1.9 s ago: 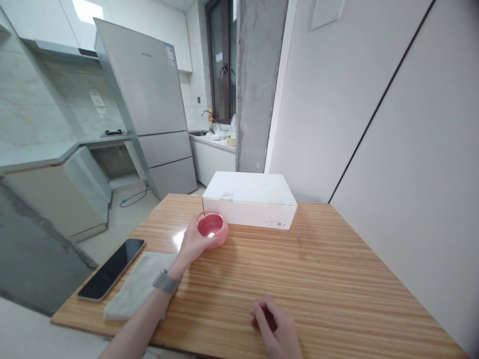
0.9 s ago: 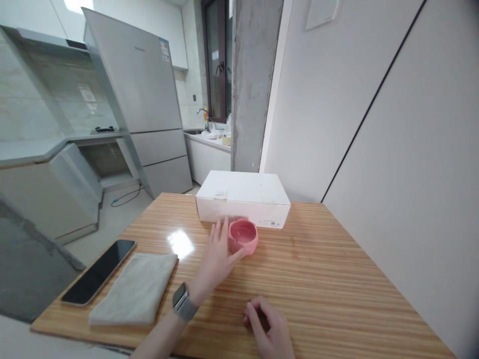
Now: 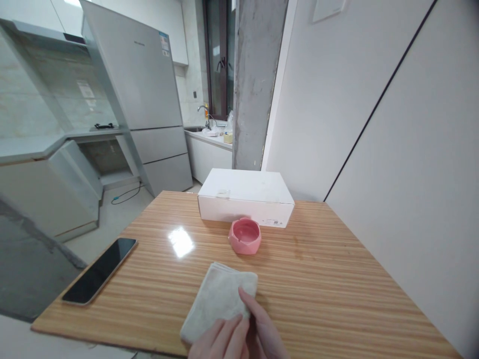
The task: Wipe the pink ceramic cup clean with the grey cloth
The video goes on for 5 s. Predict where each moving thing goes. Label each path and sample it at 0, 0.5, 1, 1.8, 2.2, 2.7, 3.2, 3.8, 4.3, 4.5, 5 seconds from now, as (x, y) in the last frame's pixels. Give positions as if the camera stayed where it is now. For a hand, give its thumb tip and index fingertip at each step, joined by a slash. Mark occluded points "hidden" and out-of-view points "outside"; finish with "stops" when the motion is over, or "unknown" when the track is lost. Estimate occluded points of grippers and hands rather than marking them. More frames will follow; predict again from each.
pink ceramic cup: (245, 235) (245, 236) (256, 242) (248, 260) (240, 244) (244, 267) (241, 250) (241, 265) (242, 253) stops
grey cloth: (220, 302) (295, 284) (281, 232) (256, 237) (252, 238) (255, 251) (252, 242) (254, 251) (254, 244) (250, 241) (252, 239)
right hand: (240, 288)/(225, 310) (306, 273)/(302, 268) (281, 228)/(277, 226) (262, 257)/(249, 246) (252, 262)/(246, 259) (263, 282)/(262, 288) (252, 267)/(247, 269) (256, 286)/(253, 287) (252, 269)/(250, 272) (246, 267)/(240, 257) (250, 263)/(243, 250)

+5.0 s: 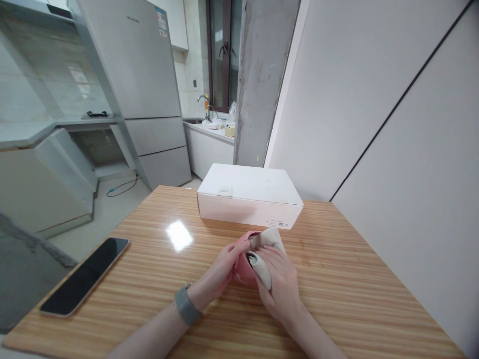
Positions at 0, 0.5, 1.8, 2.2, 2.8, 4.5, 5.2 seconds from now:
pink ceramic cup: (246, 259) (253, 246) (253, 251) (252, 255) (255, 252) (257, 251) (249, 256)
grey cloth: (265, 253) (270, 255) (273, 258) (272, 261) (274, 260) (276, 262) (267, 262)
left hand: (250, 243)/(258, 238) (252, 248)/(261, 243) (253, 248)/(262, 249) (258, 255)/(266, 255) (253, 250)/(258, 260) (253, 249)/(260, 266) (244, 240)/(254, 244)
right hand: (256, 273)/(248, 258) (255, 264)/(254, 242) (257, 269)/(249, 253) (259, 272)/(250, 259) (262, 276)/(252, 260) (263, 273)/(253, 264) (252, 277)/(244, 260)

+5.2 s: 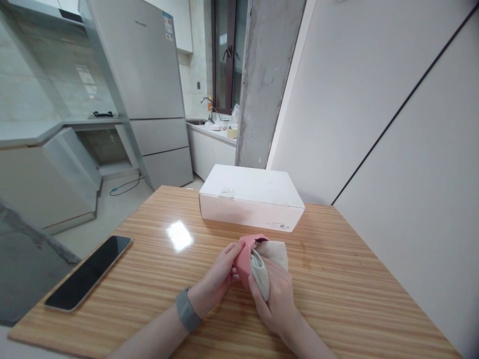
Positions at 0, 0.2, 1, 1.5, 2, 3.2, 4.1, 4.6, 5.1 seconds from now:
pink ceramic cup: (249, 257) (253, 254) (262, 250) (251, 256) (260, 250) (259, 254) (254, 254) (260, 250) (255, 257)
grey cloth: (267, 263) (273, 261) (279, 264) (270, 264) (279, 258) (278, 259) (274, 262) (281, 262) (275, 264)
left hand: (244, 241)/(255, 246) (249, 245)/(258, 245) (261, 257)/(266, 244) (244, 241)/(259, 248) (262, 262)/(265, 249) (254, 257)/(267, 260) (247, 243)/(261, 247) (259, 264)/(264, 243) (249, 245)/(256, 255)
right hand: (252, 277)/(245, 260) (259, 272)/(251, 262) (265, 268)/(256, 263) (257, 278)/(248, 268) (268, 261)/(260, 257) (269, 266)/(262, 263) (262, 274)/(255, 272) (265, 273)/(257, 265) (266, 278)/(260, 285)

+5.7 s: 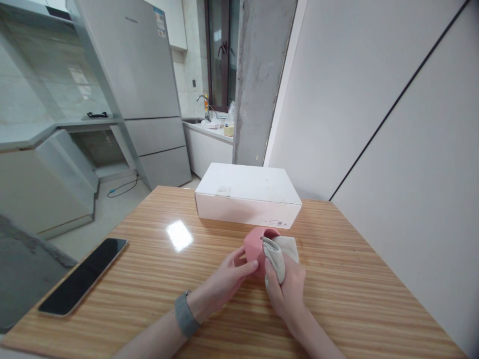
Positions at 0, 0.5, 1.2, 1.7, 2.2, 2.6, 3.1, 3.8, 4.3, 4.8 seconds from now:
pink ceramic cup: (257, 249) (248, 252) (259, 246) (252, 257) (256, 252) (255, 250) (260, 252) (254, 256) (260, 251) (258, 252)
grey cloth: (278, 257) (267, 263) (277, 260) (273, 263) (276, 261) (275, 261) (280, 267) (274, 266) (281, 266) (277, 268)
left hand: (261, 260)/(267, 246) (242, 239)/(255, 248) (267, 267)/(269, 244) (248, 247)/(254, 262) (256, 254)/(264, 257) (252, 248)/(261, 252) (251, 250)/(266, 246) (245, 243)/(257, 256) (252, 251)/(260, 241) (254, 250)/(263, 250)
right hand: (269, 259)/(263, 262) (253, 278)/(246, 277) (268, 259)/(262, 266) (264, 273)/(264, 285) (267, 267)/(262, 275) (265, 267)/(257, 271) (267, 279)/(258, 276) (263, 282)/(253, 279) (269, 274)/(261, 272) (266, 276)/(259, 280)

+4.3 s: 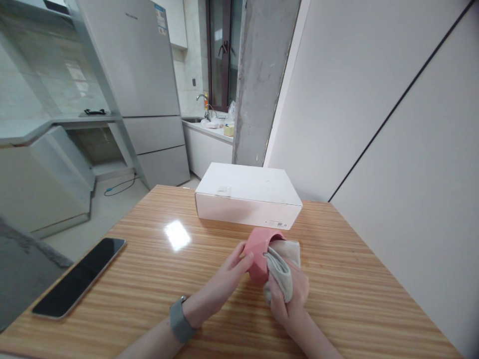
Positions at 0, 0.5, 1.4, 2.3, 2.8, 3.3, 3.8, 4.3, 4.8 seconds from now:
pink ceramic cup: (260, 252) (259, 253) (251, 254) (259, 253) (258, 267) (252, 256) (252, 256) (251, 264) (252, 254)
grey cloth: (281, 267) (278, 269) (303, 240) (282, 241) (276, 244) (274, 244) (272, 245) (270, 246) (273, 242)
left hand: (253, 252)/(261, 242) (254, 251)/(263, 251) (232, 231)/(248, 235) (245, 244)/(258, 242) (241, 239)/(263, 255) (241, 241)/(253, 241) (236, 234)/(252, 244) (239, 242)/(252, 249) (248, 253)/(250, 241)
right hand: (270, 276)/(262, 273) (267, 277)/(259, 281) (303, 242)/(299, 239) (280, 239)/(269, 233) (284, 237)/(268, 236) (276, 241)/(265, 233) (276, 242)/(267, 230) (275, 242)/(262, 236) (274, 244)/(266, 237)

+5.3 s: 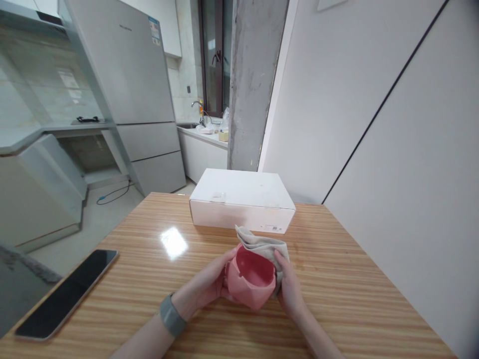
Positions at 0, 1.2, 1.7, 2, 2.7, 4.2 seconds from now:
pink ceramic cup: (251, 277) hidden (246, 274) (246, 265) (250, 285) (252, 283)
grey cloth: (267, 249) (265, 262) (260, 251) (265, 249) (262, 255) (261, 252)
right hand: (272, 247)/(261, 245) (266, 274)/(253, 256) (264, 251)/(253, 247) (267, 249)/(258, 243) (267, 249)/(256, 250) (268, 249)/(259, 250)

